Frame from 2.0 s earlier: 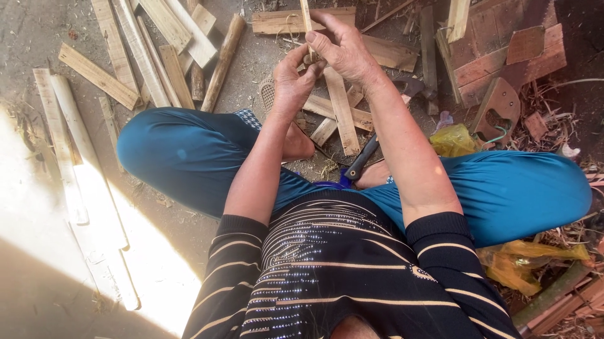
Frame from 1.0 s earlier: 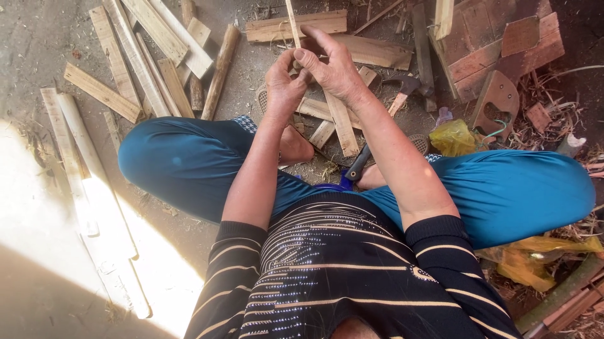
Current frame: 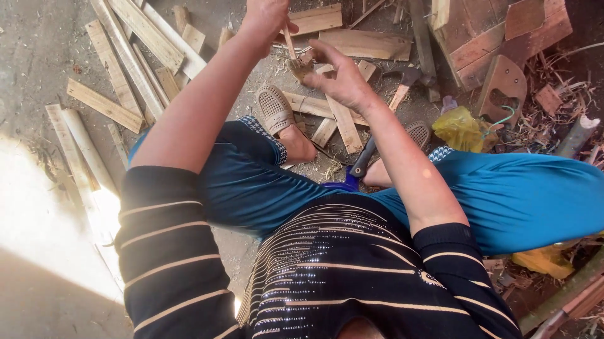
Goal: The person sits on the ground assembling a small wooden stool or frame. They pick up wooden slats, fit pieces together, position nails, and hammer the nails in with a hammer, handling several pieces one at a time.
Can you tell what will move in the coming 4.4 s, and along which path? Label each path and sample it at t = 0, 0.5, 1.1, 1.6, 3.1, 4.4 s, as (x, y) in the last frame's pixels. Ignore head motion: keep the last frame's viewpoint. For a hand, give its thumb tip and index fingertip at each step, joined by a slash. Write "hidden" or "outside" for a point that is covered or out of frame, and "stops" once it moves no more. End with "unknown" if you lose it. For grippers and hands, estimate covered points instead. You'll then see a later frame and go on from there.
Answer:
wooden frame with slat legs: (289, 40) (295, 41) (290, 31) (285, 30) (291, 30) (288, 11)
thick wooden block with nail holes: (301, 69) (302, 70) (313, 66) (316, 68) (301, 57) (334, 74)
left hand: outside/(291, 8) (301, 15)/(307, 18) outside/(274, 4) (265, 53)/(265, 31) (305, 61)/(307, 55) (325, 66)/(327, 64)
right hand: (299, 84)/(309, 39) (307, 81)/(300, 66) (317, 75)/(316, 53) (317, 79)/(318, 60) (345, 86)/(346, 73) (324, 107)/(342, 75)

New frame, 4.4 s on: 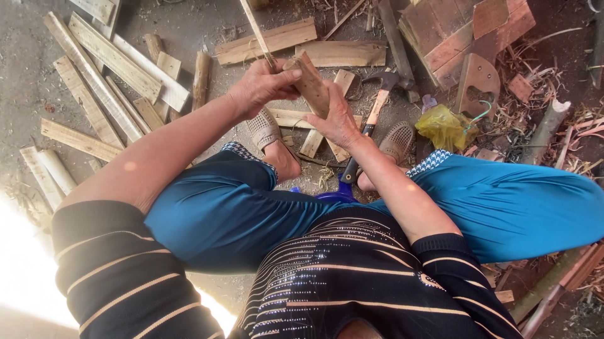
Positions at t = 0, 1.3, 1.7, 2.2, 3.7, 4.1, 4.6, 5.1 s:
wooden frame with slat legs: (256, 30) (164, 48) (149, 76) (129, 76) stops
thick wooden block with nail holes: (310, 85) (352, 114) stops
wide wooden slat with nails: (267, 41) (267, 41) (267, 41) (267, 41) (247, 108) (234, 92) (236, 36) (249, 44)
left hand: (299, 78)/(301, 76) (191, 40)/(189, 15) (170, 38)/(174, 29) (125, 55)/(139, 37) (168, 132)/(191, 126) (123, 136)/(146, 124) (145, 89)/(125, 58) (176, 97)/(141, 60)
right hand: (304, 117)/(318, 83) (337, 3)/outside outside (322, 68)/(323, 39) (319, 83)/(307, 55) (338, 49)/(329, 22) outside (355, 20)/(349, 9)

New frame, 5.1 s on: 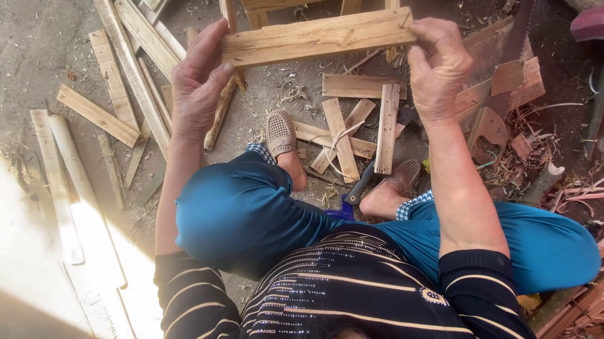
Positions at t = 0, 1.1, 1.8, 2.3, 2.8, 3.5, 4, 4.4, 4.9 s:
thick wooden block with nail holes: (387, 128) (387, 128) (387, 128) (387, 128) (387, 128) (423, 104) (424, 97) (439, 102) (422, 123)
wide wooden slat with nails: (318, 38) (310, 39) (309, 44) (311, 45) (327, 44) (327, 44) (326, 40) (350, 48) (368, 95)
left hand: (238, 69)/(221, 27) (249, 78)/(216, 24) (242, 77)/(217, 34) (224, 61)/(219, 37) (228, 55)/(215, 25) (343, 73)/(361, 18) (325, 54)/(335, 33) (349, 61)/(375, 15) (368, 111)/(389, 79)
right hand: (408, 42)/(408, 29) (399, 41)/(406, 25) (396, 44)/(405, 28) (410, 40)/(408, 27) (382, 138)/(406, 122) (394, 120)/(417, 104) (388, 121)/(410, 104) (398, 114)/(425, 96) (385, 115)/(409, 111)

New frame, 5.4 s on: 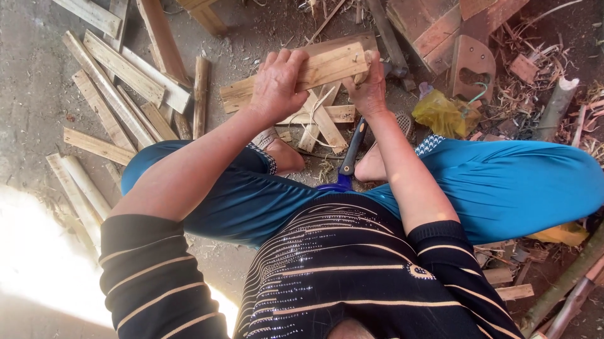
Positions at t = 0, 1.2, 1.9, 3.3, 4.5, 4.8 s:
thick wooden block with nail holes: (360, 75) (358, 84) (351, 88) (349, 87) (342, 89) (343, 89)
wide wooden slat with nails: (295, 76) (304, 76) (306, 73) (305, 67) (296, 69) (295, 74)
left hand: (299, 88)/(304, 58) (308, 85)/(321, 49) (311, 86)/(321, 44) (285, 93)/(280, 30) (255, 91)/(202, 88) (302, 86)/(286, 47)
right hand: (345, 77)/(365, 49) (344, 85)/(363, 57) (372, 57)/(363, 50) (371, 54)/(362, 55) (363, 51)/(351, 48) (360, 53)/(351, 49)

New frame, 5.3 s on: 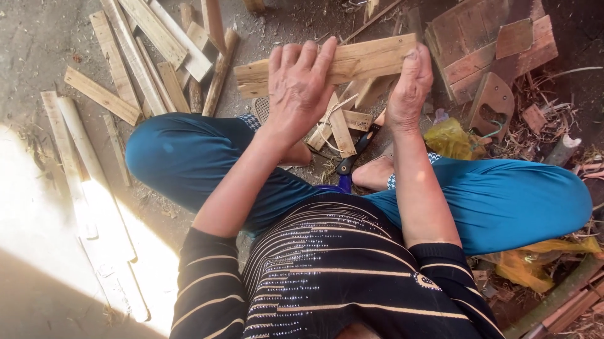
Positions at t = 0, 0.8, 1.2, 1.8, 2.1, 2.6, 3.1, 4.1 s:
thick wooden block with nail holes: (376, 91) (348, 66) (345, 66) stops
wide wooden slat with nails: (327, 65) (291, 23) stops
left hand: (332, 76)/(330, 35) (300, 43)/outside (298, 43)/outside (300, 40)/outside (294, 19)/outside (198, 8)/(206, 22) (209, 23)/(207, 36) (203, 14)/(205, 18)
right hand: (413, 55)/(398, 46) (384, 11)/outside (384, 12)/outside (382, 5)/outside stops

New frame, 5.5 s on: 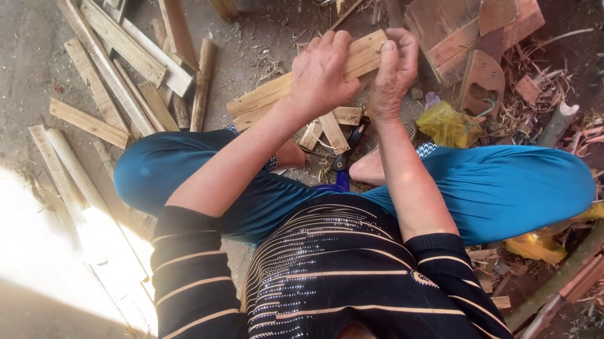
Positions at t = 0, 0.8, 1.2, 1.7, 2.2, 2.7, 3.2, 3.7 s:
wide wooden slat with nails: (310, 79) (324, 78) (345, 72) (340, 65) (326, 65) (353, 69) (351, 70) (328, 66)
left hand: (347, 78)/(343, 45) (369, 78)/(366, 41) (379, 74)/(370, 46) (369, 74)/(362, 36) (366, 73)/(371, 30) (371, 57)/(363, 76) (373, 76)/(373, 51) (371, 76)/(371, 38)
right hand: (388, 48)/(387, 33) (398, 56)/(389, 46) (375, 76)/(379, 62) (372, 75)/(379, 60) (373, 75)/(380, 57) (373, 76)/(378, 63) (374, 79)/(379, 60) (378, 79)/(381, 64)

